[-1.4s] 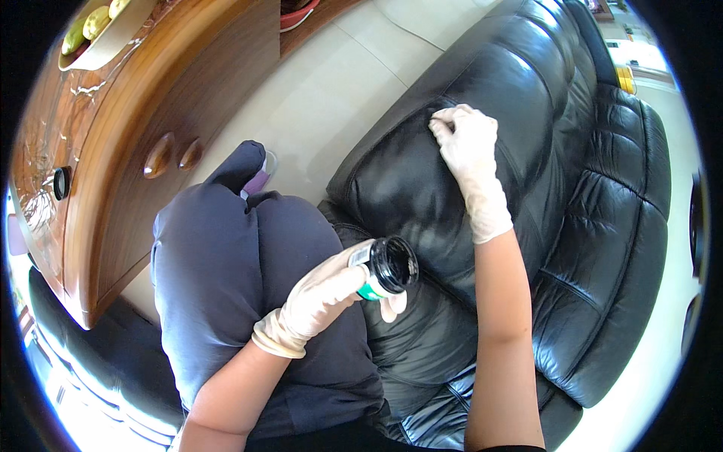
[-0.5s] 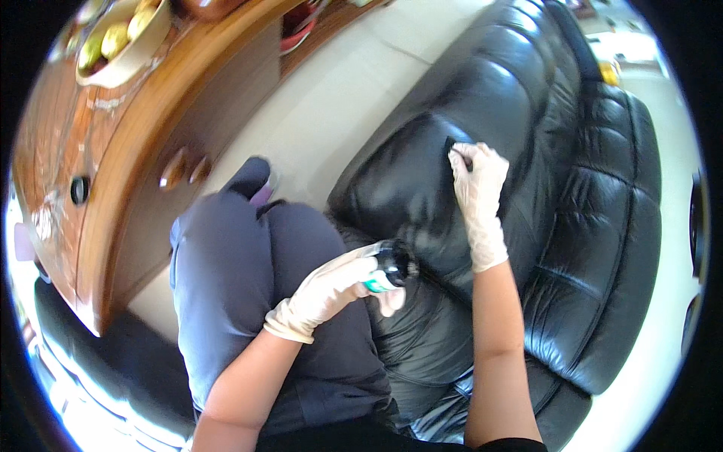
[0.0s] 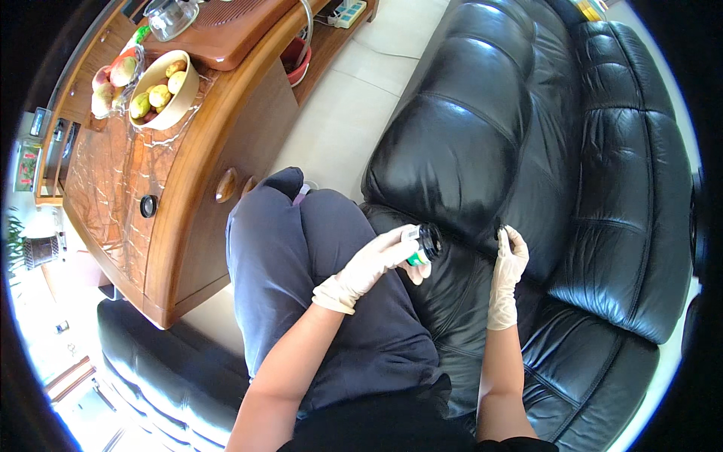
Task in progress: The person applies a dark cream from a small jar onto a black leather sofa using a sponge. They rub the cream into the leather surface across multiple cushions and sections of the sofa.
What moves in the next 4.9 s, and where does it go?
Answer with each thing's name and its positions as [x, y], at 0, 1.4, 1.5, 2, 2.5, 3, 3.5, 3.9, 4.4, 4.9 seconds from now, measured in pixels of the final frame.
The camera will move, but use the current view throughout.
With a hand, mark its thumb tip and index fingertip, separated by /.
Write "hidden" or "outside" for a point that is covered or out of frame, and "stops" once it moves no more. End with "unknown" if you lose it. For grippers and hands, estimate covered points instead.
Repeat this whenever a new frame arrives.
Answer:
small black cream jar with green label: [423, 244] [369, 194] [367, 194] [366, 195] [373, 195] [371, 196] [373, 197] stops
small black-stained sponge: [500, 229] [514, 204] [502, 213] [502, 214] [505, 206] [508, 199] [484, 160] [484, 169] [480, 167] [484, 191]
left hand: [415, 242]/[428, 249] [356, 183]/[390, 193] [352, 185]/[388, 193] [349, 186]/[384, 191] [357, 185]/[393, 196] [354, 187]/[393, 198] [357, 188]/[392, 199] [362, 188]/[395, 199] stops
right hand: [499, 231]/[503, 225] [511, 202]/[514, 201] [497, 216]/[501, 213] [499, 216]/[503, 214] [502, 207]/[504, 204] [504, 199]/[507, 198] [482, 160]/[486, 159] [480, 170]/[483, 169] [477, 168]/[479, 166] [487, 191]/[482, 189]

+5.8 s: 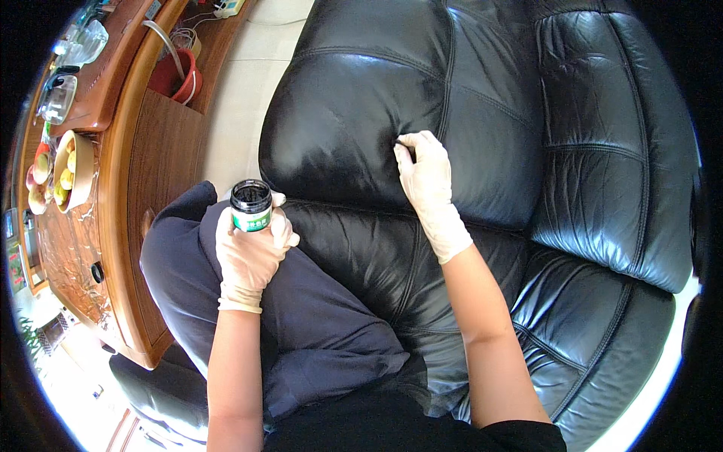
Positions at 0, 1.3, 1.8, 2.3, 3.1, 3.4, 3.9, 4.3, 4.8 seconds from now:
small black cream jar with green label: [251, 206] [251, 205] [255, 204] [291, 215] [301, 215] [288, 215] [281, 215] stops
small black-stained sponge: [403, 145] [399, 147] [373, 118] [348, 164] [325, 192] [394, 232] [424, 165] [412, 126] [406, 116]
left hand: [226, 202]/[278, 198] [230, 202]/[278, 194] [233, 200]/[283, 192] [269, 237]/[305, 190] [296, 237]/[306, 195] [272, 239]/[302, 189] [263, 240]/[297, 190] stops
right hand: [400, 145]/[403, 141] [395, 143]/[400, 143] [366, 120]/[371, 115] [345, 167]/[349, 155] [320, 198]/[322, 185] [412, 222]/[378, 218] [429, 169]/[432, 159] [409, 126]/[414, 120] [402, 120]/[408, 117]

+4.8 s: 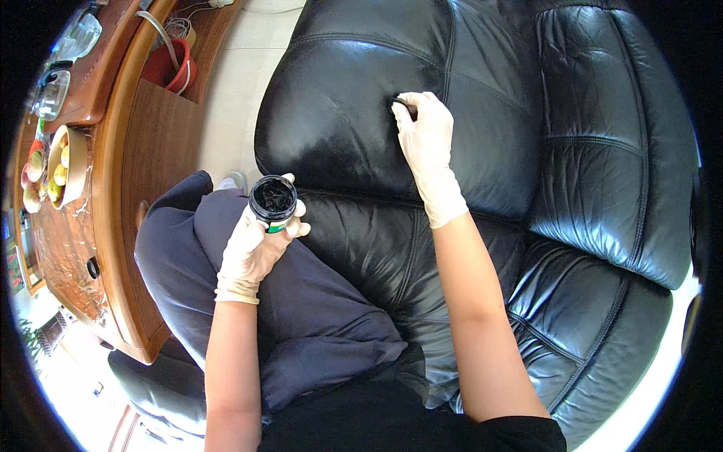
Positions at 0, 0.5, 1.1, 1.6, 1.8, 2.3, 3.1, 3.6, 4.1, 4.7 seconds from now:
small black-stained sponge: [402, 104] [396, 104] [402, 114] [415, 131] [425, 105] [414, 79] [406, 69] [418, 90] [376, 129] [374, 107]
right hand: [399, 108]/[404, 105] [388, 107]/[394, 104] [401, 113]/[406, 109] [413, 132]/[420, 129] [420, 107]/[426, 106] [406, 79]/[412, 78] [403, 70]/[413, 69] [413, 91]/[421, 91] [378, 130]/[387, 127] [368, 111]/[376, 108]

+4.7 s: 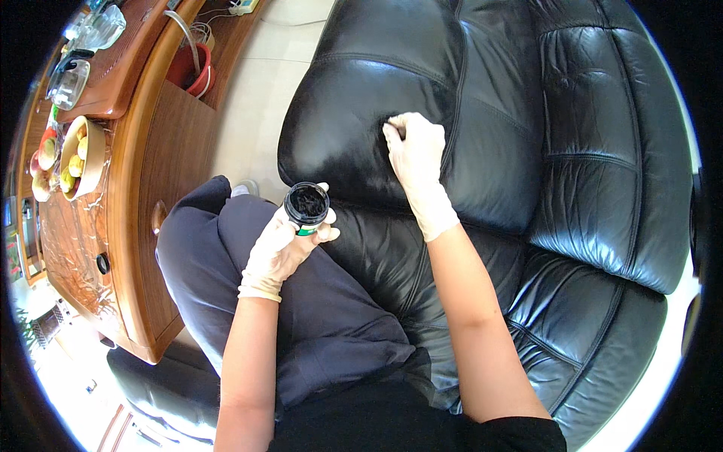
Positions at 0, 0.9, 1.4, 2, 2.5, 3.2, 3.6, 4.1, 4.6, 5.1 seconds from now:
small black cream jar with green label: [306, 208] [321, 205] [329, 208] [320, 203] [316, 204] [314, 204] [312, 204] [308, 205] stops
small black-stained sponge: [392, 125] [372, 172] [352, 196] [394, 123] [408, 125] [387, 109] [419, 111] [437, 150] [431, 140] [426, 146]
left hand: [287, 225]/[324, 188] [310, 224]/[332, 188] [323, 228]/[333, 192] [306, 223]/[326, 190] [302, 224]/[329, 188] [298, 224]/[329, 187] [294, 223]/[325, 189] stops
right hand: [387, 128]/[394, 126] [372, 171]/[377, 163] [346, 192]/[353, 188] [393, 122]/[398, 118] [409, 125]/[415, 120] [383, 111]/[389, 105] [422, 112]/[428, 107] [440, 152]/[444, 148] [428, 134]/[435, 130] [424, 142]/[429, 138]

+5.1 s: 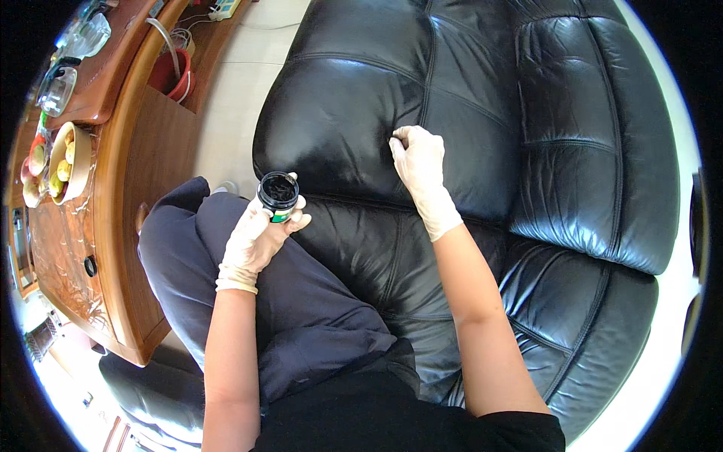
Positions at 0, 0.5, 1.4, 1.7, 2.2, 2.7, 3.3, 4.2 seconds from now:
small black cream jar with green label: [278, 195] [279, 197] [276, 198] [276, 196] [269, 195] [259, 195] stops
small black-stained sponge: [399, 138] [395, 131] [399, 139] [405, 120] [418, 207] [405, 218] [421, 176] [428, 167]
left hand: [262, 214]/[291, 176] [261, 215]/[292, 176] [258, 213]/[291, 176] [257, 210]/[290, 175] [247, 212]/[284, 173] [241, 212]/[274, 175] stops
right hand: [397, 134]/[401, 130] [393, 127]/[397, 124] [393, 134]/[397, 133] [400, 122]/[405, 118] [418, 207]/[423, 201] [399, 218]/[402, 213] [416, 178]/[421, 176] [425, 166]/[430, 167]

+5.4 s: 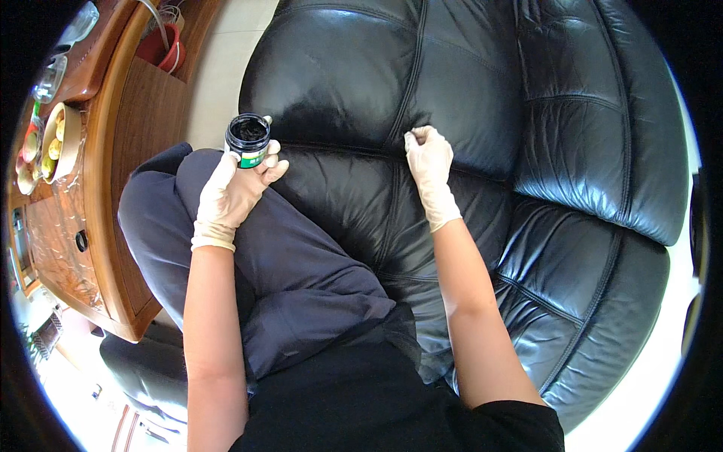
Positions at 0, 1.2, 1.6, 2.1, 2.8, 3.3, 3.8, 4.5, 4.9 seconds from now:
small black-stained sponge: [413, 133] [415, 115] [416, 114] [430, 125] [410, 144] [421, 118] [408, 140] [420, 105] [414, 119]
right hand: [411, 129]/[416, 130] [409, 119]/[414, 119] [411, 115]/[414, 113] [428, 126]/[432, 122] [411, 142]/[414, 139] [420, 118]/[425, 116] [407, 135]/[411, 134] [414, 107]/[417, 105] [411, 121]/[412, 119]

